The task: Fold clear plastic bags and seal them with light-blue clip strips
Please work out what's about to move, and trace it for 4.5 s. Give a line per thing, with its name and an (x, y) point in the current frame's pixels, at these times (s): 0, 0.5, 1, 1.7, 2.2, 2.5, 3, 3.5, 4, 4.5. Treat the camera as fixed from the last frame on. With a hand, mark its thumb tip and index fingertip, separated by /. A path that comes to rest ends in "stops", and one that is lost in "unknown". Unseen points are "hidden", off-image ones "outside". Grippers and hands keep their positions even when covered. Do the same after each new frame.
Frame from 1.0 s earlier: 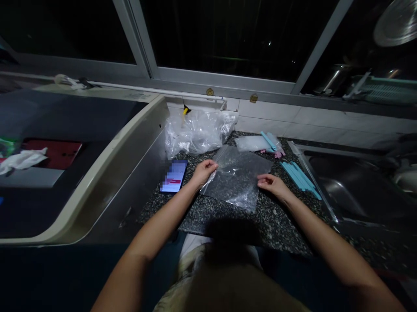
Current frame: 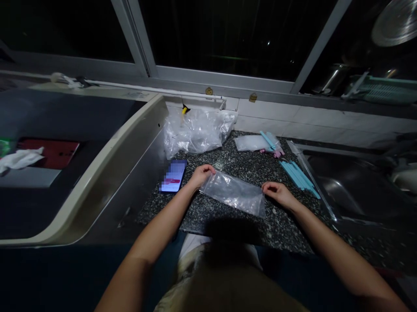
clear plastic bag: (233, 192) (239, 203) (232, 199) (227, 202) (208, 198) (218, 194) (219, 198) (221, 198) (220, 198) (217, 201)
light-blue clip strip: hidden hidden hidden hidden hidden hidden hidden (296, 171) (269, 166) (227, 169)
left hand: (214, 172)/(213, 173) (227, 171)/(230, 170) (223, 173)/(219, 173) (229, 178)/(227, 181) (211, 169)/(206, 168) (218, 170)/(218, 174) (221, 172)/(220, 177) (222, 173)/(222, 177) (222, 174)/(222, 176) (222, 177)/(221, 177)
right hand: (263, 190)/(265, 191) (235, 184)/(237, 185) (237, 181)/(239, 182) (241, 175)/(243, 176) (223, 169)/(225, 170) (231, 168)/(233, 169) (235, 170)/(236, 171) (292, 176)/(295, 177) (276, 173)/(274, 175) (238, 174)/(236, 174)

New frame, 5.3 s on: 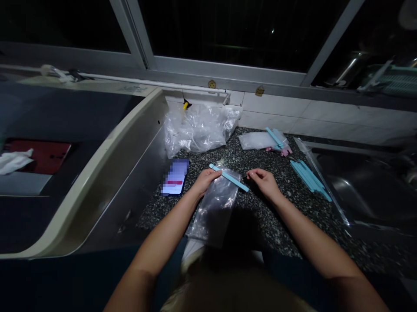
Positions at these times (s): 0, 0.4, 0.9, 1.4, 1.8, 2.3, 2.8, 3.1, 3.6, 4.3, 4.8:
clear plastic bag: (214, 208) (217, 210) (223, 213) (215, 213) (213, 212) (214, 212) (214, 210) (213, 208) (212, 205) (211, 203) (210, 201)
light-blue clip strip: (229, 178) (229, 177) (230, 176) (231, 178) (229, 177) (229, 175) (232, 174) (234, 173) (239, 172) (248, 168) (252, 164)
left hand: (224, 172)/(219, 179) (226, 174)/(222, 181) (230, 181)/(227, 181) (224, 171)/(225, 180) (222, 167)/(222, 181) (222, 166)/(222, 178) (220, 165)/(221, 176) (218, 164)/(219, 173) (214, 161)/(216, 171) (208, 160)/(212, 166) (205, 159)/(210, 164)
right hand: (248, 172)/(246, 175) (238, 182)/(237, 182) (234, 182)/(236, 181) (236, 184)/(237, 182) (236, 184)/(236, 182) (236, 182)/(236, 180) (240, 179)/(239, 177) (245, 177)/(244, 174) (253, 173)/(252, 170) (262, 169)/(261, 164) (268, 165)/(267, 163)

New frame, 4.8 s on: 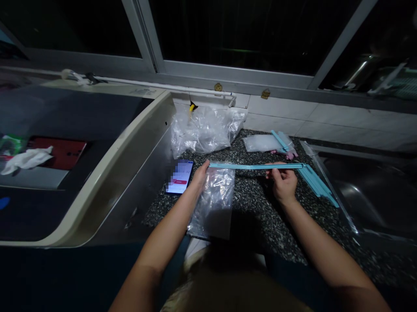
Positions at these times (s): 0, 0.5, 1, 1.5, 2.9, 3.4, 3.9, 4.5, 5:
clear plastic bag: (213, 202) (215, 201) (222, 199) (222, 201) (222, 198) (224, 199) stops
light-blue clip strip: (256, 166) (254, 172) (257, 174) (271, 169) (252, 177) (243, 176) (230, 172) stops
left hand: (209, 160)/(214, 165) (212, 162)/(216, 167) (220, 168)/(221, 169) (226, 176)/(226, 175) (224, 172)/(223, 176) (226, 172)/(223, 179) (227, 174)/(224, 180) (229, 174)/(228, 175) (228, 173)/(226, 180)
right hand: (272, 168)/(272, 166) (263, 172)/(265, 165) (254, 175)/(254, 173) (263, 168)/(264, 167) (253, 180)/(250, 175) (254, 180)/(253, 179) (252, 181)/(247, 176) (251, 181)/(244, 174) (249, 182)/(243, 176)

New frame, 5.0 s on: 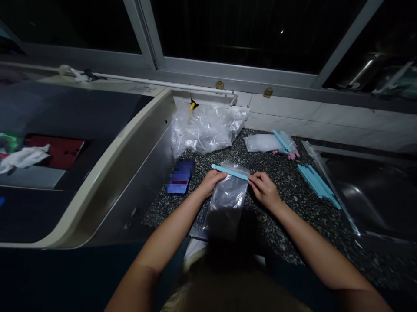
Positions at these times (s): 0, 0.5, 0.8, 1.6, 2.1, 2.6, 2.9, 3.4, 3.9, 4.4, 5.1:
clear plastic bag: (226, 201) (208, 195) (210, 193) (215, 212) (215, 211) (236, 193) (238, 193) (231, 213) (225, 189) (223, 202) (265, 151)
light-blue clip strip: (231, 172) (213, 165) (214, 165) (235, 189) (234, 186) (247, 168) (250, 168) (234, 182) (221, 163) (227, 171) (282, 139)
right hand: (251, 183)/(245, 176) (232, 174)/(226, 170) (233, 174)/(228, 170) (237, 195)/(239, 195) (236, 194)/(241, 195) (254, 178)/(256, 178) (257, 176)/(259, 176) (243, 188)/(246, 187) (234, 193)/(241, 198) (246, 178)/(247, 174) (288, 150)/(291, 155)

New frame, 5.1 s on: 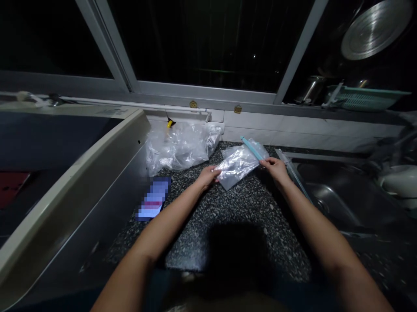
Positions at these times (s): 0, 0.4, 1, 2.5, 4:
clear plastic bag: (239, 163) (245, 151) (239, 153) stops
clear plastic bag: hidden hidden hidden (208, 168) (186, 150)
left hand: (224, 170)/(221, 170) (231, 157)/(228, 150) (218, 152)/(218, 149) (197, 172)/(198, 173) (182, 156)/(181, 153)
right hand: (258, 160)/(263, 164) (260, 150)/(264, 155) (254, 146)/(254, 147) (219, 162)/(217, 163) (191, 141)/(191, 142)

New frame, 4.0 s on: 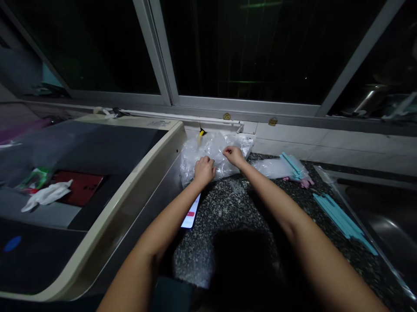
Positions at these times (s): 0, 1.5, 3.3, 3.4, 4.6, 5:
clear plastic bag: (218, 160) (256, 228) (252, 227) (254, 230) (264, 248) (254, 248)
left hand: (215, 167)/(214, 163) (230, 203)/(229, 208) (218, 204)/(214, 196) (222, 209)/(218, 199) (242, 204)/(236, 207) (233, 205)/(229, 209)
right hand: (224, 152)/(223, 153) (295, 213)/(289, 207) (298, 250)/(297, 254) (299, 250)/(299, 255) (307, 223)/(310, 227) (277, 216)/(279, 216)

